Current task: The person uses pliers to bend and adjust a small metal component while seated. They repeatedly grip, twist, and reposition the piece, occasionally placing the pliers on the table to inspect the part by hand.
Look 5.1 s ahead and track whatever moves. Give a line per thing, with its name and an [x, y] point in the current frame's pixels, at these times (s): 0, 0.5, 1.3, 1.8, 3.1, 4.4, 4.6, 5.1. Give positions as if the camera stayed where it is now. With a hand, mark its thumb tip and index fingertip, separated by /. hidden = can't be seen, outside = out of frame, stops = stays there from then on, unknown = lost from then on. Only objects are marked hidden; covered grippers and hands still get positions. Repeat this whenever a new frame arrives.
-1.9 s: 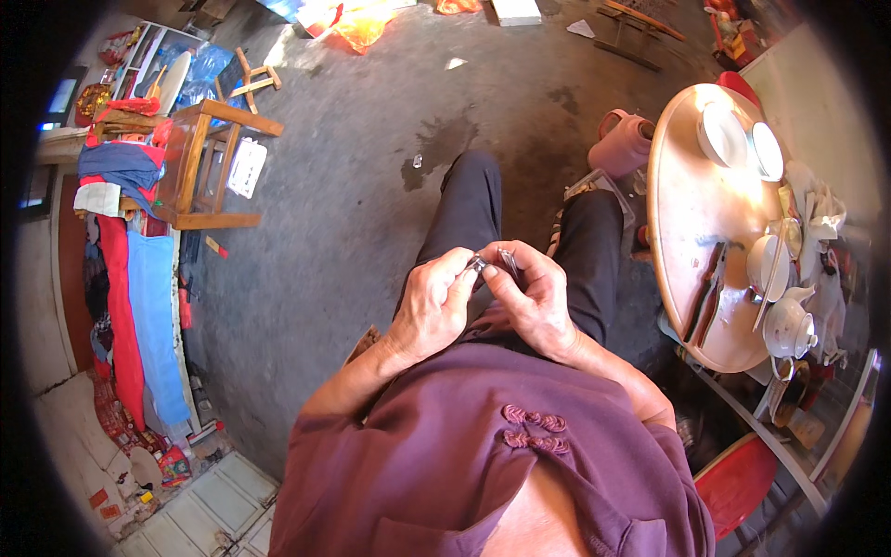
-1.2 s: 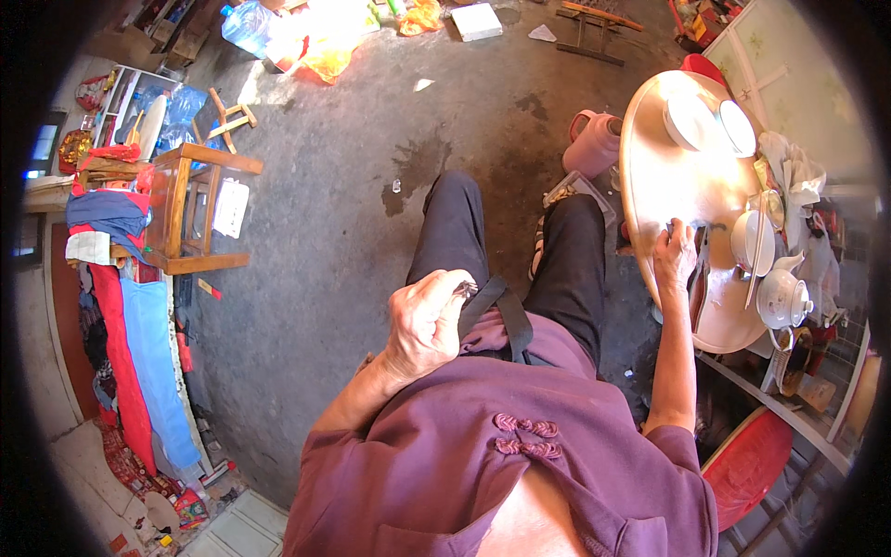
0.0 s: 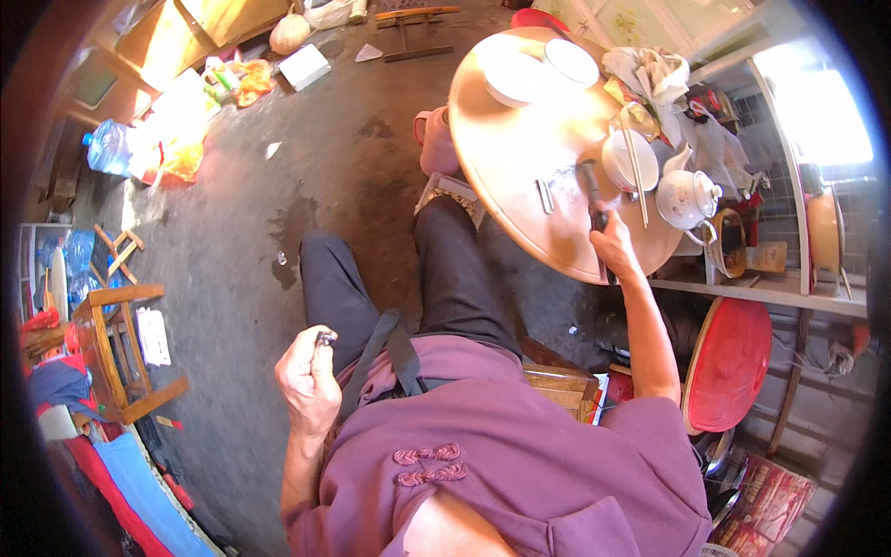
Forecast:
pliers with red and black handles: [597, 212] [419, 315] [437, 358] [448, 335] [359, 323] [328, 324] [328, 322] [318, 321]
small metal nail clipper body: [324, 338] [331, 320] [312, 340] [315, 336] [301, 335] [309, 343] [316, 344] [317, 343]
left hand: [322, 343]/[328, 337] [323, 329]/[330, 322] [308, 349]/[307, 339] [308, 344]/[309, 333] [296, 345]/[295, 334] [309, 352]/[303, 342] stops
right hand: [596, 231]/[599, 208] [470, 349]/[447, 323] [504, 381]/[492, 371] [514, 372]/[499, 361] [450, 316]/[406, 299] [445, 300]/[403, 286] [447, 294]/[405, 283] [433, 286]/[390, 281]

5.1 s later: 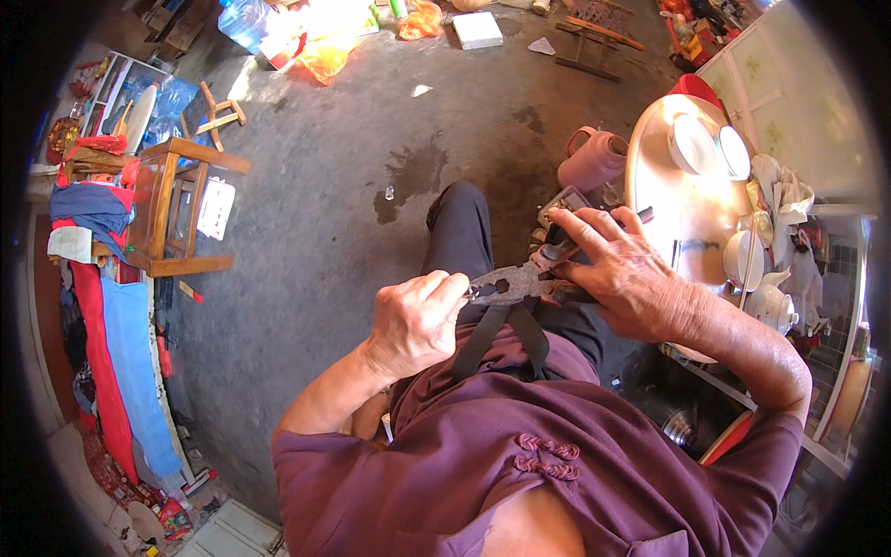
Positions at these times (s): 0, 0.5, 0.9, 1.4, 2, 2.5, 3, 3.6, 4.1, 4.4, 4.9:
pliers with red and black handles: [537, 276] [539, 285] [535, 297] [523, 318] [528, 338] [524, 319] [522, 313] [526, 315] [525, 324] stops
small metal nail clipper body: [468, 292] [468, 291] [466, 294] [462, 311] [471, 332] [468, 309] [474, 292] [477, 297] [472, 307] [470, 313] [469, 316]
left hand: [457, 297]/[461, 288] [462, 298]/[464, 292] [456, 299]/[460, 292] [452, 316]/[456, 307] [466, 338]/[466, 331] [460, 312]/[463, 306] [468, 296]/[474, 290] [468, 300]/[474, 295] [462, 310]/[468, 302] [461, 318]/[467, 310] [462, 319]/[467, 312]
right hand: [596, 290]/[561, 268] [603, 311]/[582, 286] [575, 320]/[572, 305] [553, 342]/[554, 329] [560, 365]/[555, 349] [552, 343]/[553, 331] [545, 338]/[545, 325] [553, 342]/[553, 330] [550, 348]/[549, 336] stops

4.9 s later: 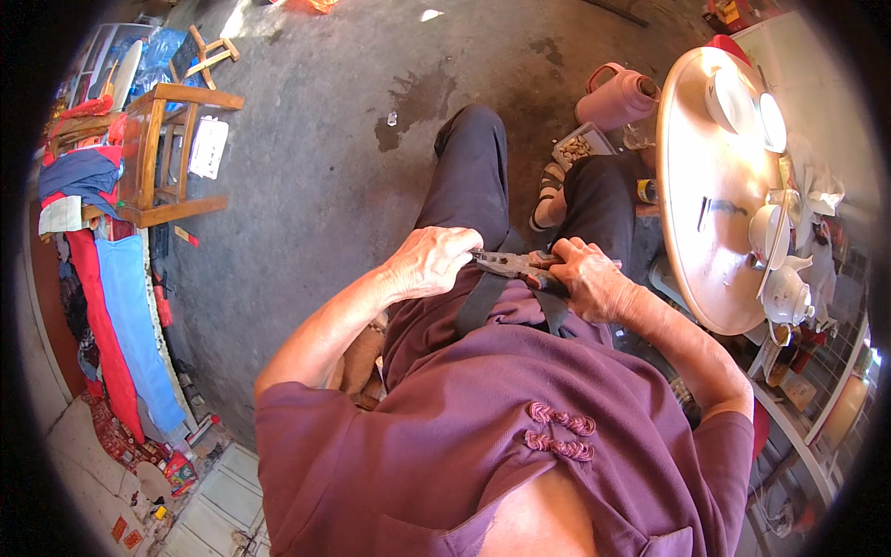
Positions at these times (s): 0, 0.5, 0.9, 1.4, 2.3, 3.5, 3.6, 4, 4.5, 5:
small metal nail clipper body: [475, 253] [475, 251] [473, 249] [470, 237] [487, 226] [481, 238] [480, 238] [484, 252] [480, 261] [483, 262]
left hand: [466, 256]/[472, 249] [466, 252]/[473, 244] [463, 250]/[467, 245] [468, 239]/[472, 234] [484, 226]/[481, 227] [484, 241]/[483, 238] [483, 241]/[482, 238] [477, 250]/[479, 250] [469, 262]/[476, 254] [467, 264]/[475, 256]
right hand: [563, 295]/[559, 282] [566, 292]/[563, 282] [561, 291]/[561, 280] [554, 302]/[552, 287] [548, 299]/[543, 285] [573, 314]/[555, 285] [572, 314]/[555, 285] [569, 320]/[560, 295] [567, 317]/[567, 297] [569, 304]/[575, 288]

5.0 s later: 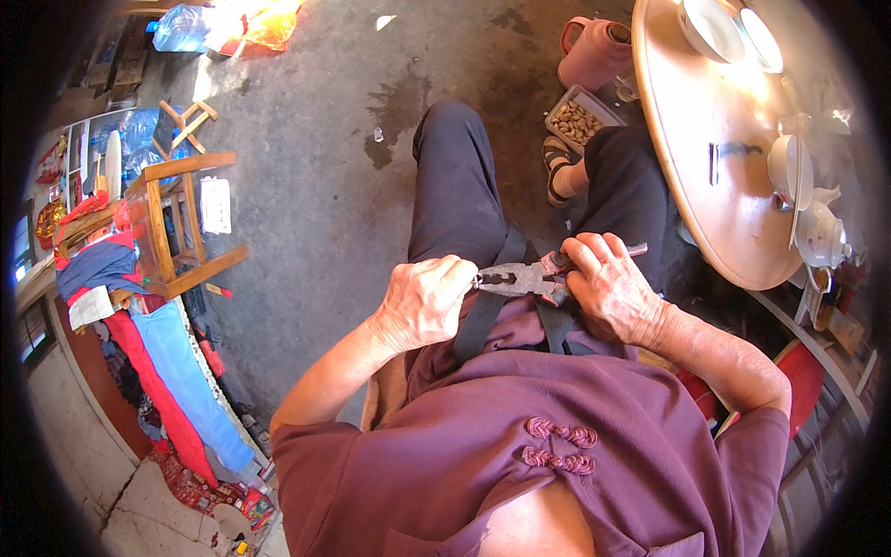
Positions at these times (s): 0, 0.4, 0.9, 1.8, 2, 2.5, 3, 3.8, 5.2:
pliers with red and black handles: [544, 281] [545, 283] [551, 252] [502, 260] [501, 258] [519, 235] [525, 240] [543, 220] [527, 244]
small metal nail clipper body: [475, 280] [475, 281] [448, 239] [422, 202] [419, 195] [433, 189] [417, 179] [418, 190] [431, 243]
left hand: [459, 284]/[465, 276] [465, 283]/[466, 278] [440, 243]/[442, 237] [408, 210]/[408, 193] [407, 205]/[405, 190] [421, 199]/[418, 185] [406, 186]/[403, 174] [407, 191]/[414, 183] [430, 247]/[428, 236]
right hand: [577, 302]/[581, 283] [580, 305]/[583, 287] [579, 297]/[573, 263] [537, 323]/[513, 306] [534, 319]/[516, 304] [546, 290]/[542, 256] [551, 296]/[546, 265] [565, 284]/[552, 233] [565, 280]/[565, 252]

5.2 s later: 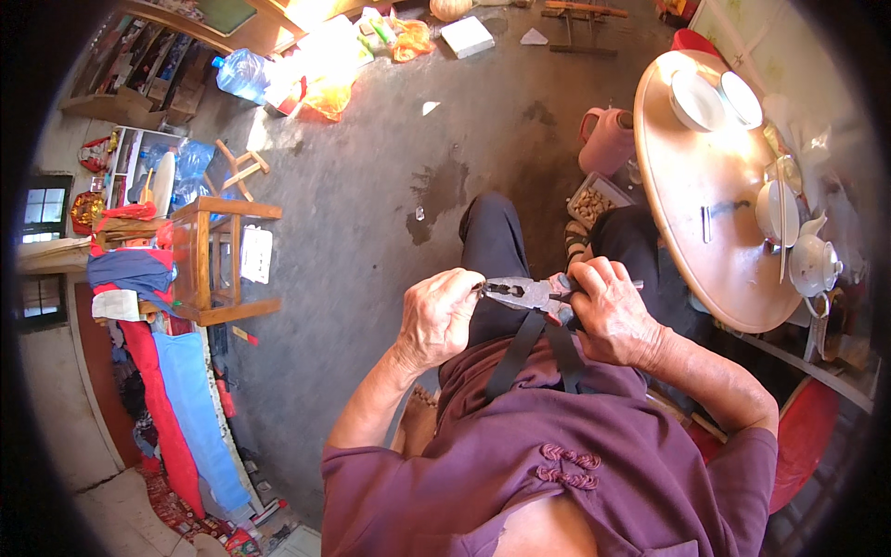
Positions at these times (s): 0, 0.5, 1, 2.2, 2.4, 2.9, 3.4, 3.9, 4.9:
pliers with red and black handles: [551, 297] [556, 293] [551, 298] [559, 310] [558, 310] [564, 308] [565, 301] stops
small metal nail clipper body: [479, 288] [482, 282] [481, 288] [490, 305] [490, 307] [492, 302] [494, 298] [504, 295] [483, 253]
left hand: [478, 291]/[477, 282] [480, 282]/[485, 272] [478, 285]/[477, 279] [480, 306]/[483, 296] [480, 308]/[483, 298] [482, 306]/[486, 296] [482, 301]/[488, 289] [481, 304]/[497, 289] [486, 255]/[489, 263]
right hand: [582, 325]/[581, 302] [583, 324]/[585, 301] [582, 324]/[585, 302] [588, 333]/[593, 312] [589, 334]/[594, 314] [595, 336]/[594, 310] [594, 327]/[598, 305] [601, 318]/[609, 299] [593, 358]/[568, 344]

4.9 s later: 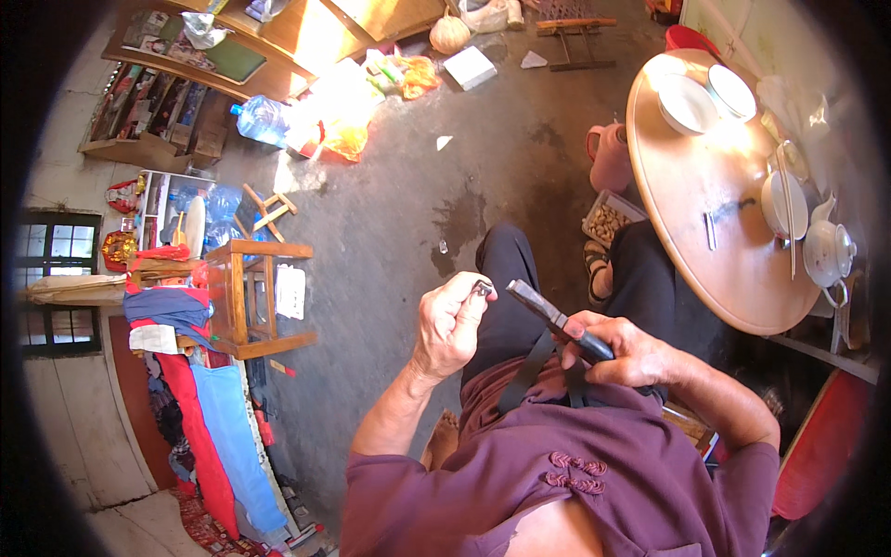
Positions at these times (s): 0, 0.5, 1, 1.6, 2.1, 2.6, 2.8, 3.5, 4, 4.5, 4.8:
pliers with red and black handles: [568, 327] [538, 316] [535, 315] [540, 316] [544, 313] [546, 314] [547, 315] [589, 293] [602, 296] [596, 286] [597, 293]
small metal nail clipper body: [480, 290] [471, 277] [485, 274] [496, 270] [501, 265] [501, 265] [500, 268] [512, 300] [519, 306] [524, 308] [526, 312]
left hand: [482, 291]/[487, 298] [470, 276]/[487, 294] [487, 279]/[496, 294] [497, 275]/[501, 292] [503, 270]/[504, 285] [503, 271]/[502, 287] [499, 274]/[499, 290] [507, 308]/[497, 311] [511, 316]/[498, 319] [513, 318]/[500, 321] [515, 324]/[501, 324]
right hand: [594, 378]/[569, 366] [554, 358]/[531, 337] [545, 356]/[527, 331] [549, 357]/[540, 342] [549, 360]/[539, 342] [553, 355]/[543, 335] [558, 356]/[546, 339] [628, 329]/[587, 299] [652, 321]/[616, 301] [649, 307]/[614, 280] [647, 316]/[618, 291]

